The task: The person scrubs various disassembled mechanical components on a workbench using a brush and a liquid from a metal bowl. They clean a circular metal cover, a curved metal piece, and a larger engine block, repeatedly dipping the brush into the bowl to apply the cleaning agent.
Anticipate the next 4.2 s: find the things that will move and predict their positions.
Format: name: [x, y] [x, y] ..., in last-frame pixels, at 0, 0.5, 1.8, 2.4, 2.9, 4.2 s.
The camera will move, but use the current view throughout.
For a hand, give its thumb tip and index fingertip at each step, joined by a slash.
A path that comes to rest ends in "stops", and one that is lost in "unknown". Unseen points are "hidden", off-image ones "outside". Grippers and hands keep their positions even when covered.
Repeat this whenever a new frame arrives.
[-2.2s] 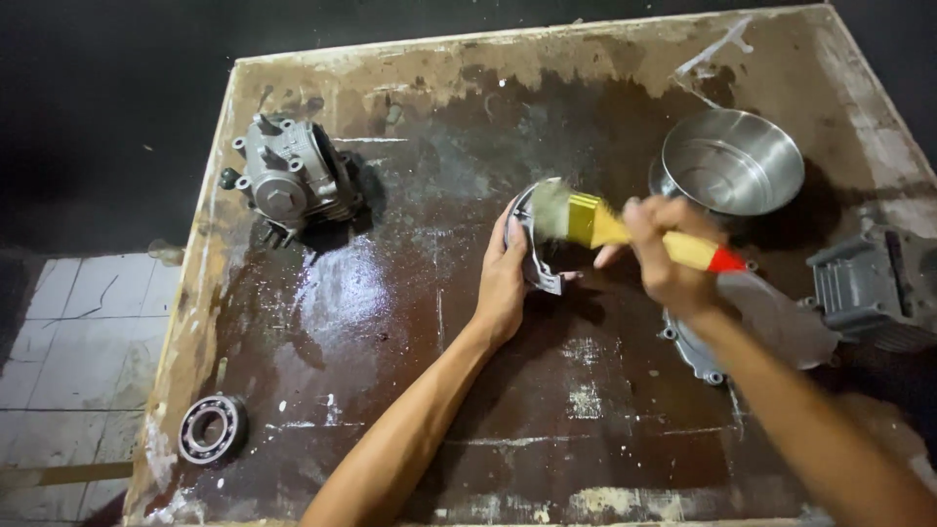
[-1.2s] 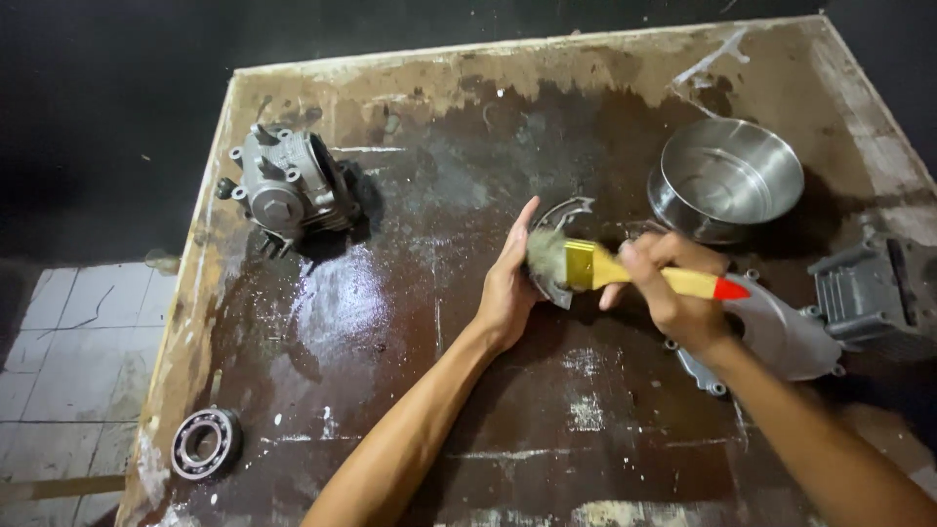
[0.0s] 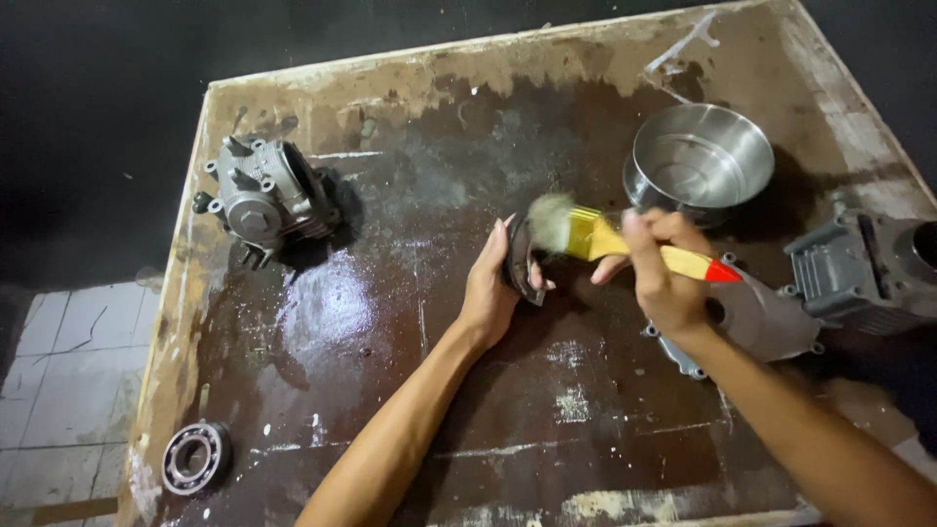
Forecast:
yellow paintbrush with red tip: [627, 244] [600, 270] [626, 251] [626, 265] [604, 313] [627, 238]
curved metal brake shoe: [518, 256] [514, 239] [520, 248] [520, 236] [531, 241] [524, 254]
left hand: [496, 225]/[529, 211] [487, 230]/[516, 219] [499, 231]/[520, 237] [491, 238]/[513, 235] [491, 245]/[513, 241] [509, 239]/[515, 245]
right hand: [629, 225]/[639, 244] [592, 253]/[604, 268] [627, 231]/[634, 250] [629, 250]/[620, 272] [591, 301]/[607, 317] [632, 218]/[639, 232]

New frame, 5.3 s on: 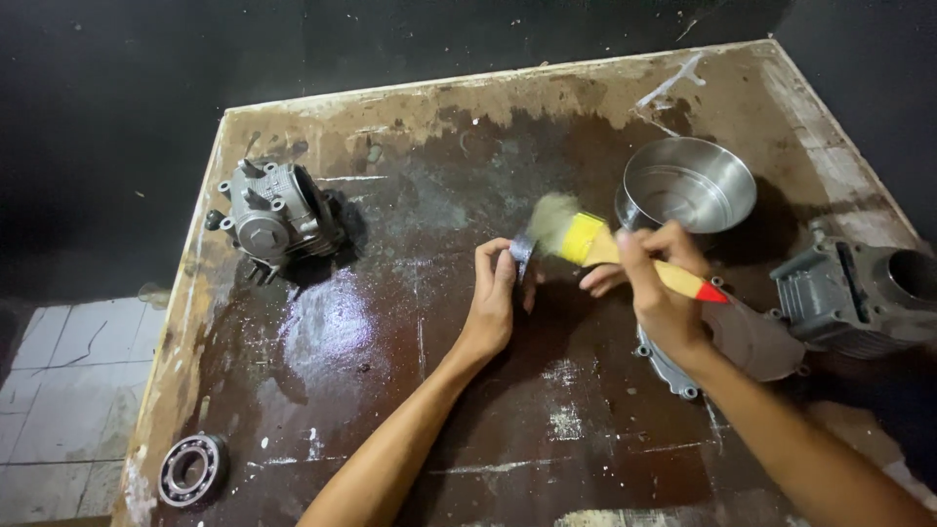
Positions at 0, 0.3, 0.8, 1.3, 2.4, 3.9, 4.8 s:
yellow paintbrush with red tip: [625, 255] [611, 265] [639, 243] [610, 264] [602, 285] [612, 279] [596, 301]
curved metal brake shoe: [523, 253] [510, 259] [519, 247] [522, 274] [513, 236] [510, 239] [519, 255]
left hand: [508, 256]/[515, 247] [486, 247]/[502, 242] [527, 265]/[516, 235] [498, 247]/[524, 251] [501, 254]/[506, 225] [521, 265]/[521, 233] [501, 250]/[530, 245]
right hand: [629, 240]/[633, 249] [609, 253]/[619, 257] [648, 220]/[654, 234] [609, 252]/[619, 260] [601, 267]/[615, 282] [606, 263]/[622, 276] [580, 285]/[584, 310]

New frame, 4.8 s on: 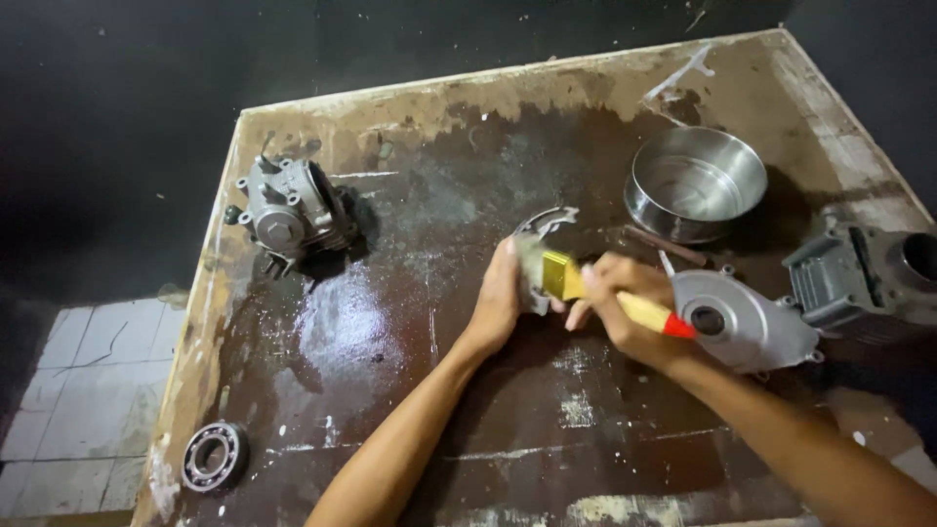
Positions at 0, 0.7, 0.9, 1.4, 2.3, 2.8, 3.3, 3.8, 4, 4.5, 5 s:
yellow paintbrush with red tip: [603, 293] [595, 300] [597, 284] [625, 272] [638, 250] [732, 157] [723, 143] [581, 303] [611, 273] [621, 264] [602, 311]
curved metal brake shoe: [527, 249] [527, 256] [534, 260] [527, 260] [507, 247] [507, 251] [520, 247] [522, 248] [523, 258] [521, 258] [548, 255]
left hand: [509, 245]/[538, 240] [511, 247]/[536, 276] [516, 249]/[545, 270] [520, 249]/[526, 304] [497, 241]/[513, 299] [492, 251]/[524, 255] [496, 242]/[531, 252] [495, 233]/[537, 247] [506, 233]/[538, 257] [504, 233]/[545, 264] [523, 263]/[539, 232]
right hand: [587, 278]/[592, 301] [610, 297]/[588, 308] [605, 286]/[593, 291] [623, 262]/[633, 268] [642, 218]/[653, 237] [722, 143]/[737, 155] [721, 115]/[727, 134] [576, 284]/[586, 299] [591, 273]/[598, 289] [595, 276]/[605, 281] [598, 293]/[609, 305]

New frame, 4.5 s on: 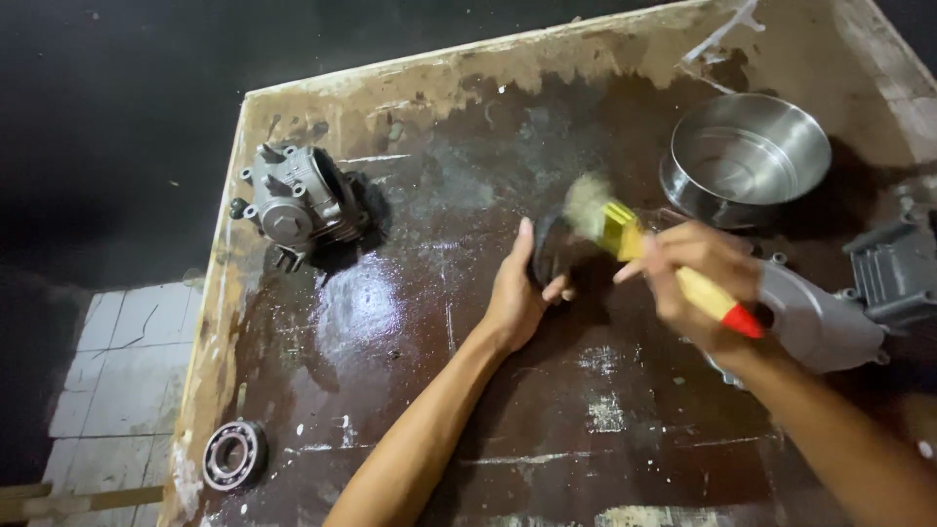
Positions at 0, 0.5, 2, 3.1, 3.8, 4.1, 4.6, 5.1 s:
yellow paintbrush with red tip: [656, 258] [634, 312] [628, 314] [684, 247] [645, 297] [642, 305] [660, 252] [680, 264]
curved metal brake shoe: [543, 249] [573, 245] [558, 228] [562, 246] [565, 228] [551, 229] [559, 227] [550, 232]
left hand: [524, 222]/[570, 255] [546, 255]/[563, 219] [513, 236]/[549, 209] [531, 239]/[564, 217] [522, 239]/[541, 243] [517, 235]/[538, 224] [562, 254]/[559, 235] [548, 248]/[547, 230]
right hand: [626, 270]/[638, 276] [630, 291]/[642, 305] [611, 290]/[628, 299] [666, 240]/[662, 259] [643, 271]/[654, 286] [630, 271]/[641, 288] [651, 232]/[668, 248] [658, 264]/[667, 269]

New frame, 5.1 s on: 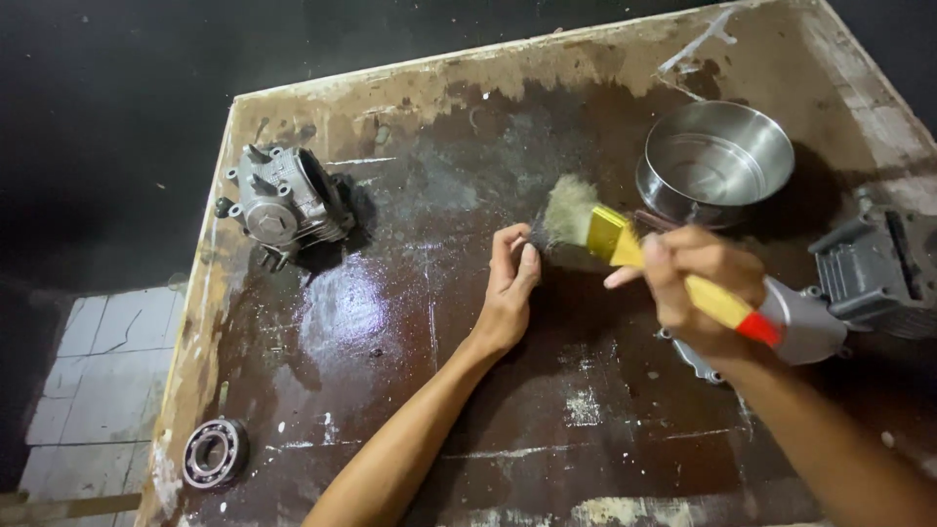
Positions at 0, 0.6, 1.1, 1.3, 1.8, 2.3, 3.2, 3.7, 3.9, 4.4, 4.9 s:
yellow paintbrush with red tip: [656, 265] [661, 266] [658, 267] [631, 292] [622, 295] [643, 276] [637, 283] [657, 263] [636, 293] [642, 318] [639, 300]
curved metal brake shoe: [536, 237] [549, 234] [529, 229] [518, 242] [537, 267] [535, 261] [530, 265] [525, 259] [505, 261] [505, 258] [532, 263]
left hand: [534, 252]/[533, 235] [534, 255]/[537, 235] [506, 245]/[519, 232] [528, 255]/[520, 230] [523, 234]/[549, 248] [533, 246]/[559, 230] [525, 247]/[533, 303] [519, 242]/[549, 237] [497, 238]/[523, 217] [493, 235]/[519, 215] [524, 242]/[547, 230]
right hand: [636, 265]/[644, 269] [651, 265]/[663, 271] [642, 253]/[649, 268] [635, 275]/[651, 277] [618, 292]/[623, 292] [621, 286]/[634, 293] [623, 265]/[632, 280] [632, 248]/[644, 267] [619, 265]/[633, 290] [634, 290]/[644, 308] [616, 279]/[623, 293]

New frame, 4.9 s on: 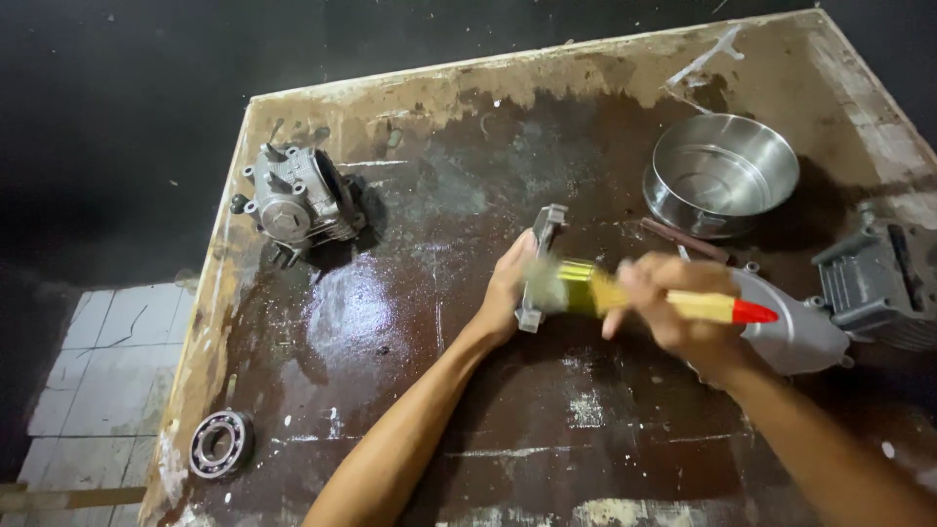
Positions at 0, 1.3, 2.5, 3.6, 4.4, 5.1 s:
yellow paintbrush with red tip: [644, 300] [613, 306] [629, 285] [627, 304] [651, 264] [640, 276]
curved metal brake shoe: [537, 263] [531, 251] [527, 238] [520, 239] [549, 261] [550, 263]
left hand: [530, 243]/[553, 232] [513, 243]/[539, 242] [520, 245]/[533, 239] [502, 236]/[519, 246] [529, 244]/[537, 240] [533, 249]/[536, 239]
right hand: [622, 279]/[629, 294] [604, 291]/[606, 299] [623, 260]/[633, 274] [612, 279]/[620, 307] [628, 259]/[631, 277] [630, 259]/[634, 280]

